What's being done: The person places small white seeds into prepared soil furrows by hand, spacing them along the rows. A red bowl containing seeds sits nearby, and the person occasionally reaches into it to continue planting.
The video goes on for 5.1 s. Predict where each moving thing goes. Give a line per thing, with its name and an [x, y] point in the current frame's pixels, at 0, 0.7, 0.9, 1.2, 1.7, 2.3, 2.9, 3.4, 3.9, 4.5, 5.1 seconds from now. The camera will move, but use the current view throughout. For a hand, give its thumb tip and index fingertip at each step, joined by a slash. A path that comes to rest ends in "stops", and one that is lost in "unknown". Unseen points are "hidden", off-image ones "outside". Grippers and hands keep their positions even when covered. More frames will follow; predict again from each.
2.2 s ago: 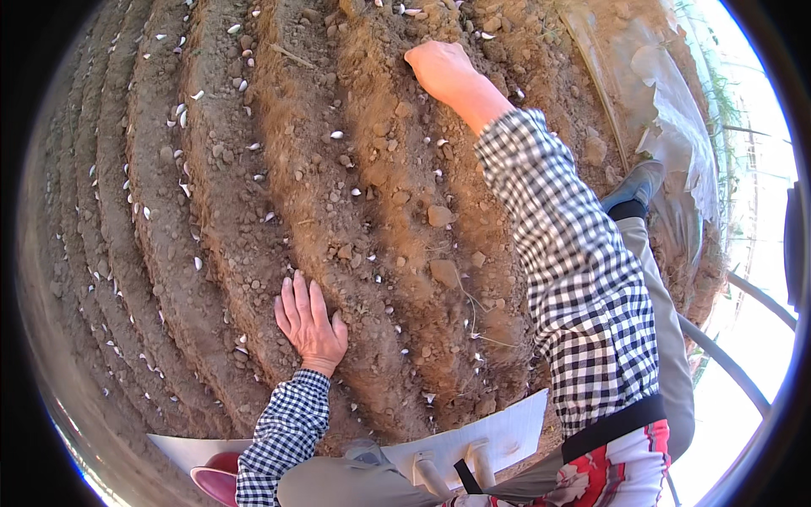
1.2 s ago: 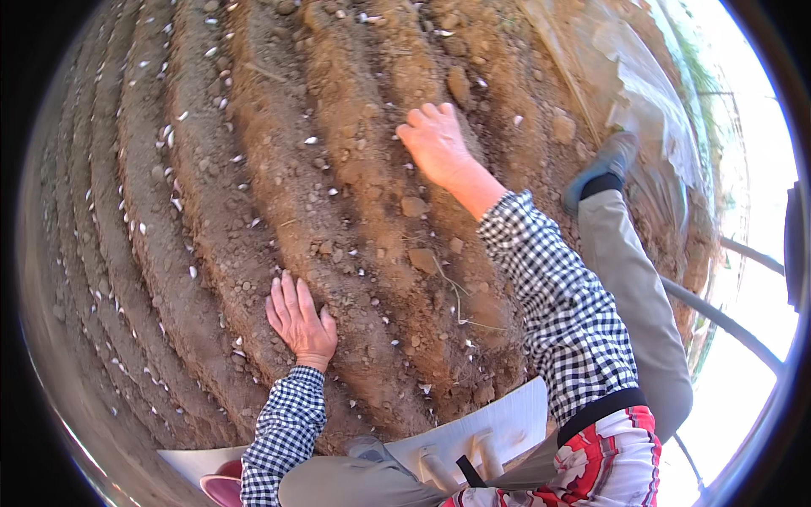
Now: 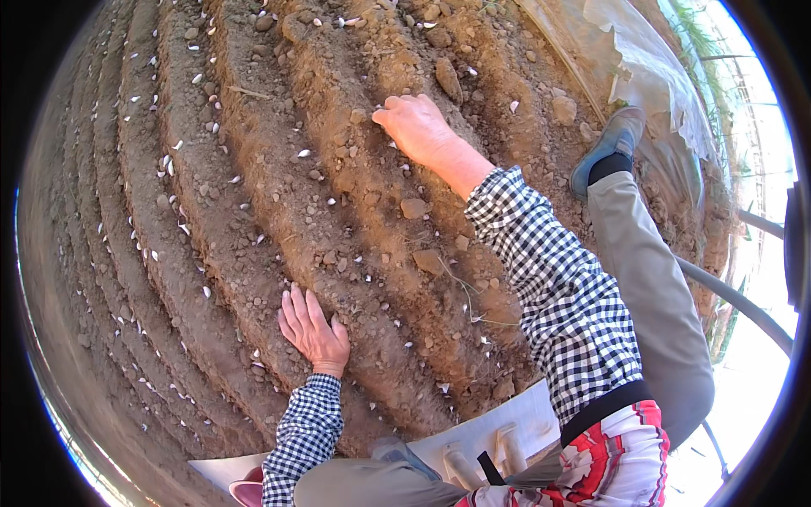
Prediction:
white garlic clove: [514, 106] [513, 108] [513, 108] [488, 118] [482, 117] [476, 117] hidden hidden hidden hidden hidden
white garlic clove: hidden hidden hidden hidden hidden hidden [167, 170] [167, 170] [213, 165] [292, 160] [475, 102]
left hand: [331, 319]/[306, 290] [330, 319]/[302, 291] [331, 318]/[305, 289] [325, 321]/[300, 292] [327, 321]/[301, 293] [330, 321]/[305, 291] [347, 313]/[318, 284] [360, 308]/[329, 282] [348, 314]/[324, 293] [339, 316]/[312, 290] [330, 323]/[303, 293]
right hand: [387, 126]/[385, 124] [464, 117]/[458, 112] [518, 109]/[511, 100] [492, 118]/[493, 119] [484, 121]/[488, 132] [475, 113]/[477, 115] [457, 120]/[449, 112] [183, 167]/[172, 154] [186, 158]/[186, 155] [302, 162]/[296, 159] [480, 105]/[475, 101]

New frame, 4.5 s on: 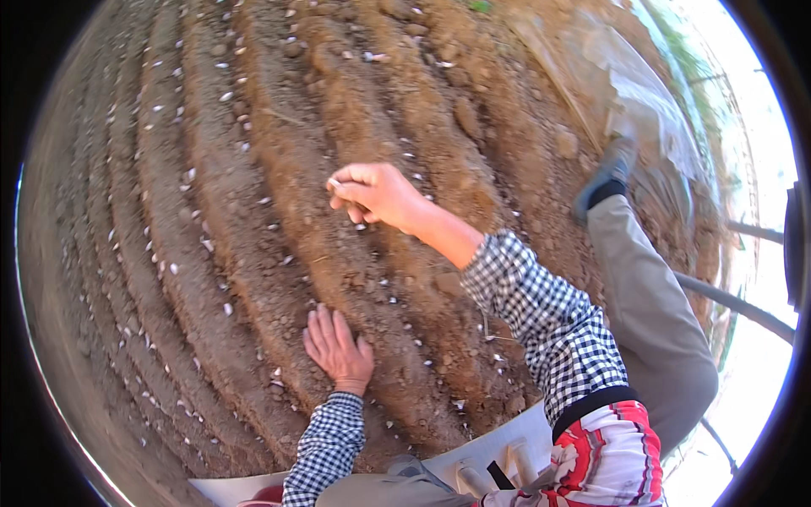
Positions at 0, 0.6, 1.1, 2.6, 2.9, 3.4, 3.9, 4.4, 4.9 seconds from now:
white garlic clove: [333, 183] [494, 139] hidden hidden hidden hidden hidden hidden hidden
left hand: [360, 336]/[336, 309] [352, 342]/[328, 312] [352, 341]/[329, 312] [361, 339]/[337, 310] [366, 337]/[341, 307] [378, 324]/[350, 299] [362, 356]/[355, 320] [343, 261]/[330, 221] [438, 412]/[424, 383]
right hand: [343, 185]/[334, 182] [498, 142]/[493, 138] [480, 149]/[478, 148] [482, 108]/[479, 110] [479, 109]/[469, 96] [316, 296]/[313, 287] [488, 270]/[485, 253] [381, 241]/[378, 201] [457, 406]/[437, 386]

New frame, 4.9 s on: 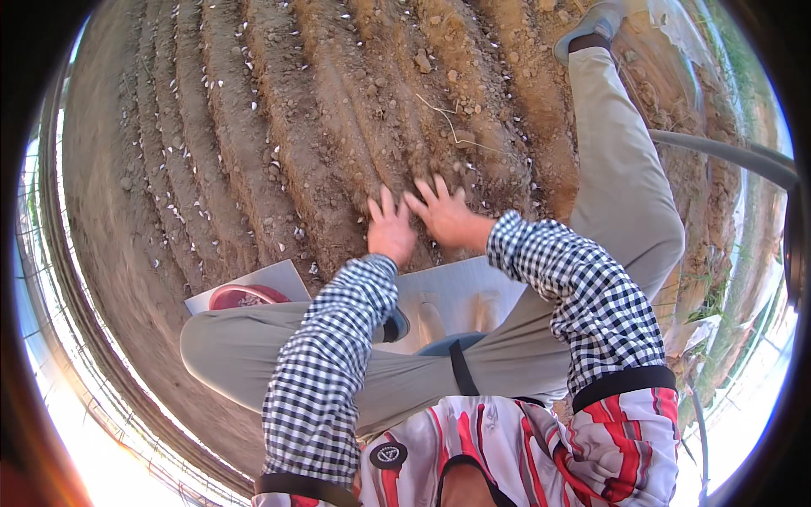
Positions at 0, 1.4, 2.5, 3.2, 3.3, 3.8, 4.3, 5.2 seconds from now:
thin dry plant stem: [449, 122] [449, 122] [468, 204] [461, 171] [461, 171] [461, 171] [461, 171] hidden
left hand: [412, 232]/[403, 197] [452, 115]/[437, 85] [434, 250]/[450, 230] [468, 274]/[479, 253] [477, 263]/[487, 244] [529, 185]/[543, 172] [498, 75]/[513, 57] [443, 186]/[456, 150]
right hand: [427, 223]/[410, 195] [480, 116]/[459, 87] [506, 225]/[498, 202] [492, 260]/[490, 232] [502, 246]/[503, 220] [534, 148]/[543, 117] [506, 100]/[526, 60] [499, 171]/[492, 162]

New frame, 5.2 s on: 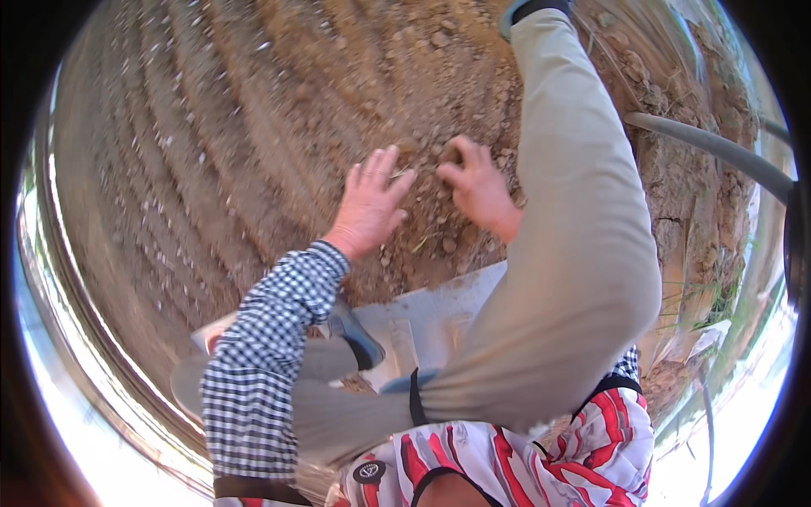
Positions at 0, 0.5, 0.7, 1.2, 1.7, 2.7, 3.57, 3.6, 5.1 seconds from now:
left hand: [396, 211]/[405, 170] [167, 362]/[152, 349] [234, 335]/[226, 318] [301, 272]/[287, 250] [321, 258]/[304, 230] [324, 297]/[315, 278] [291, 320]/[284, 304] [288, 319]/[281, 304] [284, 379]/[281, 368]
right hand: [461, 184]/[451, 175] [683, 211]/[681, 188] [496, 183]/[473, 144] [308, 169]/[297, 131] [311, 194]/[293, 169] [383, 244]/[380, 226] [268, 104]/[272, 96] [260, 105]/[263, 97] [366, 113]/[367, 74]

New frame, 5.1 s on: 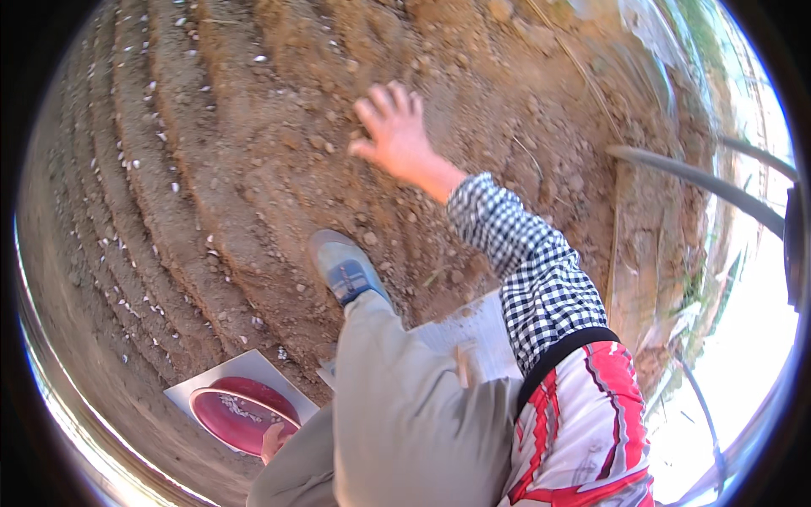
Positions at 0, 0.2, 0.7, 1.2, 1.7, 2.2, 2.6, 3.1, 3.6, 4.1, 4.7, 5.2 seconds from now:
pale garlic clove: [242, 336] [242, 336] [242, 336] [242, 336] [242, 336] [266, 344] [286, 349] [311, 356] [304, 361] [294, 359] [271, 353] [257, 337]
white garlic clove: hidden hidden [252, 319] [252, 319] [252, 319] [252, 319] [252, 319] [267, 334] hidden hidden hidden hidden
left hand: [285, 437]/[278, 426] [291, 441]/[283, 430] [285, 399]/[265, 382] [289, 414]/[270, 405] [308, 358]/[290, 344] [254, 327]/[245, 324] [282, 356]/[280, 352] [317, 358]/[312, 353] [311, 363]/[307, 358] [294, 357]/[292, 353] [273, 357]/[278, 347] [263, 351]/[261, 345]
right hand: [363, 147]/[368, 104] [439, 251]/[436, 211] [376, 256]/[355, 243] [264, 313]/[260, 308] [271, 318]/[266, 315] [266, 307]/[257, 304] [270, 309]/[263, 306] [278, 324]/[278, 322] [271, 313]/[266, 309] [271, 312]/[265, 308] [268, 334]/[261, 329] [264, 336]/[260, 331]

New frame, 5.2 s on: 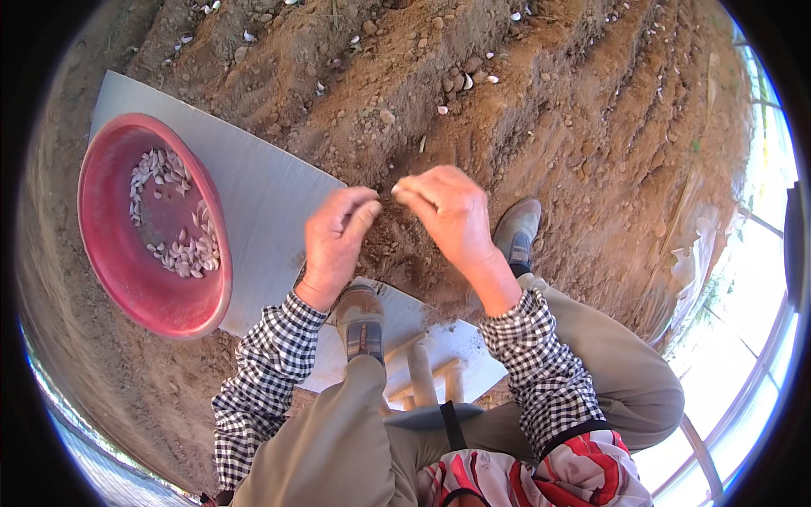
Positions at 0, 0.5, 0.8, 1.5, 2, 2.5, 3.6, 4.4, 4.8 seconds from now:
left hand: [365, 204]/[365, 195] [311, 179]/[292, 147] stops
right hand: [402, 197]/[407, 189] [440, 119]/[447, 108] [440, 120]/[442, 113] [436, 129]/[438, 122] [431, 128]/[434, 126] [468, 89]/[473, 85] [479, 93]/[481, 90] [492, 62]/[490, 58] [492, 67]/[492, 59]

